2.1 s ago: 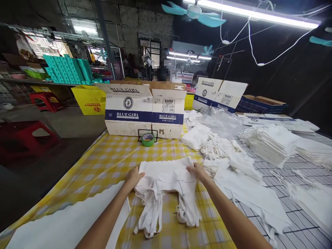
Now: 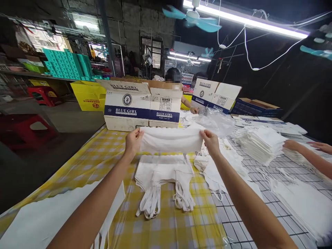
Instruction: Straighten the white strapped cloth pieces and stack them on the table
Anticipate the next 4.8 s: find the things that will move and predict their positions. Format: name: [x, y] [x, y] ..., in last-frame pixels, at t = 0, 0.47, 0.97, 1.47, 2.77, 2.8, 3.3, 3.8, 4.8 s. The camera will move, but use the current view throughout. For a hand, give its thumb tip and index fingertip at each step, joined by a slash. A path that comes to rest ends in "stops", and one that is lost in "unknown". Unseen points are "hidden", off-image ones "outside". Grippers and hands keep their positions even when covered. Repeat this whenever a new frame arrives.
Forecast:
white strapped cloth piece: [171, 140] [168, 121] [138, 132] [23, 246] [79, 199] stops
white strapped cloth piece: [164, 170] [164, 170] [164, 170] [164, 170] [160, 167] [161, 167] [163, 166] [165, 166] [168, 128]
left hand: [144, 132]/[144, 132] [136, 109]/[137, 111] [91, 121]/[95, 117] outside [144, 160]/[143, 159] [145, 160]/[143, 159] [146, 158]/[142, 159] [147, 159]/[144, 162] [142, 120]/[142, 120]
right hand: [201, 131]/[201, 136] [206, 107]/[203, 111] [183, 115]/[183, 120] [121, 172]/[128, 178] [188, 161]/[189, 160] [188, 161]/[189, 160] [186, 160]/[187, 161] [188, 159]/[187, 159] [198, 120]/[198, 121]

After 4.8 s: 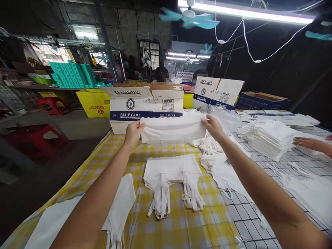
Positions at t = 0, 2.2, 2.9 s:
white strapped cloth piece: [173, 129] hidden [89, 207]
right hand: [202, 119]/[202, 120] [169, 160]/[168, 156] [195, 161]/[193, 158]

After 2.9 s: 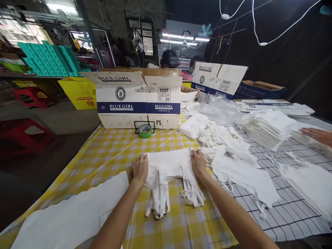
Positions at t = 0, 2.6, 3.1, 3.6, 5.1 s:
white strapped cloth piece: [170, 164] outside [81, 224] hidden [84, 217]
left hand: [146, 160]/[147, 159] outside unknown
right hand: [194, 155]/[192, 153] [117, 187]/[123, 189] [124, 182]/[126, 180] [140, 165]/[140, 159] [192, 153]/[192, 154]

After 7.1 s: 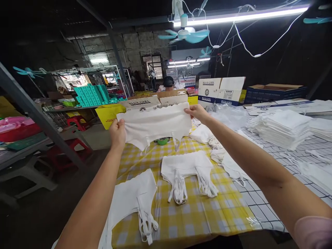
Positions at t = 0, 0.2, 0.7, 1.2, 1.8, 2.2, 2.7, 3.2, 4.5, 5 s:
white strapped cloth piece: [155, 124] [155, 121] [152, 126] [120, 154] [111, 158] [155, 180] [164, 181] [165, 180] [168, 178] [156, 173]
left hand: [123, 120]/[125, 120] [123, 117]/[124, 117] [116, 122]/[118, 123] [74, 152]/[77, 151] [56, 157]/[62, 155] [116, 179]/[120, 177] [156, 224]/[156, 222] outside [148, 179]/[143, 185] [133, 185]/[133, 183]
right hand: [183, 110]/[184, 113] [183, 107]/[184, 111] [179, 109]/[181, 113] [157, 131]/[160, 135] [159, 132]/[162, 135] [186, 150]/[191, 153] [184, 163]/[183, 162] [153, 193]/[154, 189] [188, 165]/[190, 166] [183, 162]/[183, 161]

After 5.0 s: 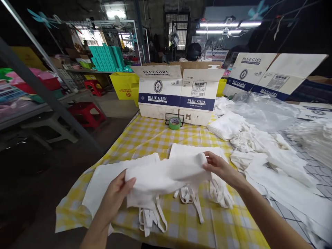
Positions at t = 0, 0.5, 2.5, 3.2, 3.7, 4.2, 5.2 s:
white strapped cloth piece: [167, 177] [115, 187] [133, 174] stops
white strapped cloth piece: [196, 154] [196, 154] [196, 158] [194, 158] [195, 158] [195, 157] [198, 107]
left hand: [135, 176]/[136, 170] [88, 176]/[88, 178] [150, 159]/[148, 156] [173, 145]/[173, 144] [173, 146]/[174, 145] [174, 145]/[174, 147] [162, 89]/[163, 95]
right hand: [204, 164]/[202, 162] [156, 164]/[156, 160] [222, 152]/[224, 150] [222, 152]/[221, 150] [220, 152]/[220, 154] [220, 153]/[222, 156] [248, 92]/[239, 97]

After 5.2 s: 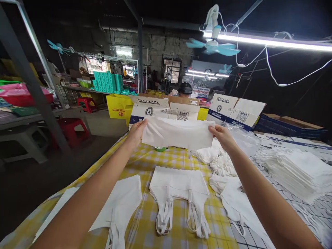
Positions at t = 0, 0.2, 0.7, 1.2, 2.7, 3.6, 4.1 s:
white strapped cloth piece: [176, 133] [175, 130] [110, 187] [99, 210] [95, 203] stops
white strapped cloth piece: [179, 184] [179, 184] [179, 184] [179, 184] [177, 177] [180, 176] [187, 139]
left hand: [149, 119]/[150, 123] [144, 114]/[147, 118] [40, 172]/[50, 163] [66, 195]/[65, 195] [157, 171]/[159, 167] [161, 164]/[159, 167] [162, 132]/[160, 134]
right hand: [209, 126]/[205, 129] [206, 121]/[203, 125] [167, 167]/[168, 176] [144, 181]/[141, 181] [229, 227]/[236, 239] [203, 170]/[205, 174] [215, 137]/[213, 138]

